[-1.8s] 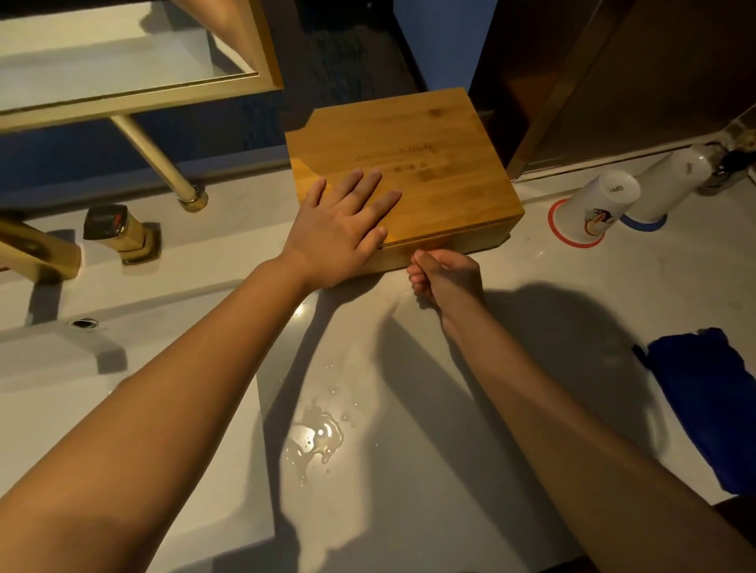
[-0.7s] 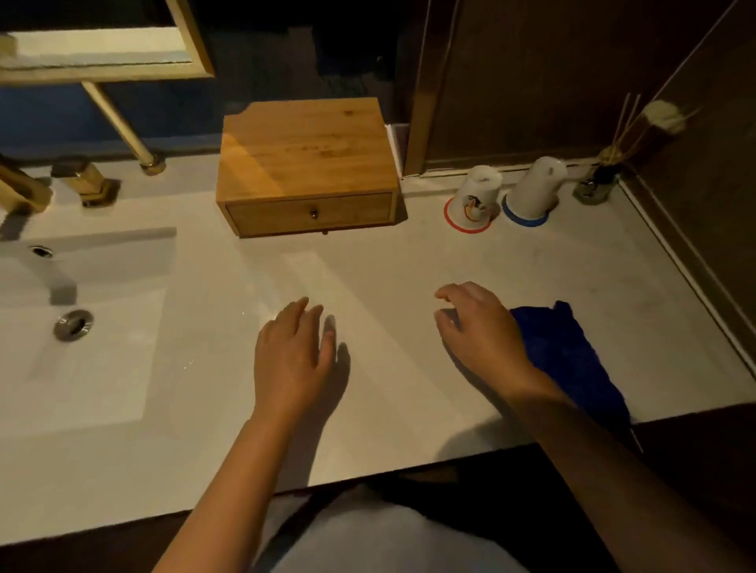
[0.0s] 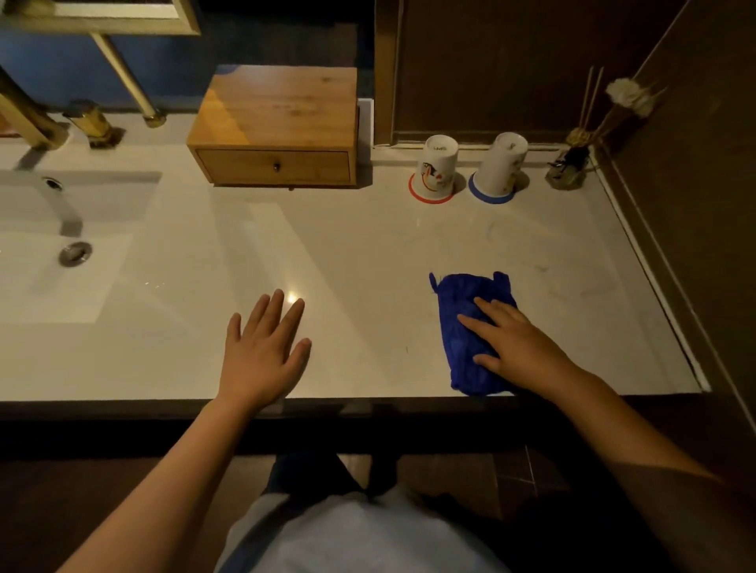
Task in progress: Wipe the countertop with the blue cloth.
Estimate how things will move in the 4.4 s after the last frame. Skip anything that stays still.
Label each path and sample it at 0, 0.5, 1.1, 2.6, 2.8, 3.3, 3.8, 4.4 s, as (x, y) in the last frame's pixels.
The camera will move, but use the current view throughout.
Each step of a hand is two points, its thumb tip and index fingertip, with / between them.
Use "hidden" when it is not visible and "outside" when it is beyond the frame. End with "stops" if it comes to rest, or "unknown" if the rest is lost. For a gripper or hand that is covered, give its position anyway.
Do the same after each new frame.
blue cloth: (476, 331) (468, 339) (366, 315) (230, 284) (225, 299) (241, 303) (192, 275) (214, 283)
left hand: (305, 337)/(298, 297) (306, 338)/(299, 298) (278, 360)/(281, 318) (3, 331)/(26, 299) (4, 322)/(32, 295) (0, 325)/(28, 297) stops
right hand: (472, 355)/(460, 309) (483, 335)/(473, 317) (384, 301)/(372, 284) (205, 328)/(221, 274) (204, 338)/(214, 298) (200, 302)/(235, 254) (162, 264)/(194, 230) (198, 268)/(233, 248)

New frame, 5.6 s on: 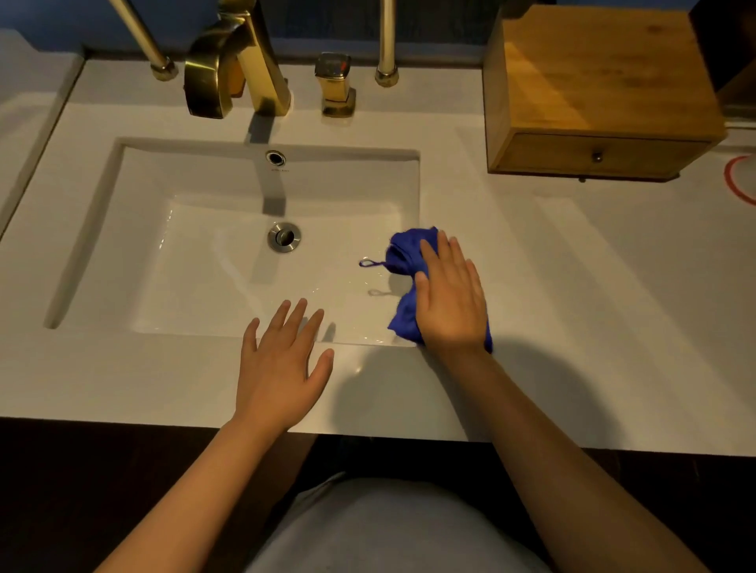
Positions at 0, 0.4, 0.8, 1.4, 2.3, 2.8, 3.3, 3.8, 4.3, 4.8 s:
blue cloth: (428, 287) (426, 297) (420, 290) (407, 350) (534, 373) outside outside outside outside outside
left hand: (327, 348)/(319, 312) (328, 348)/(318, 310) (329, 348)/(319, 309) (324, 352)/(316, 315) (353, 353)/(348, 320) (604, 365)/(574, 314) (628, 366)/(600, 312) stops
right hand: (422, 273)/(425, 242) (412, 283)/(430, 259) (412, 311)/(409, 263) (414, 370)/(410, 353) (554, 389)/(550, 362) outside outside outside outside outside

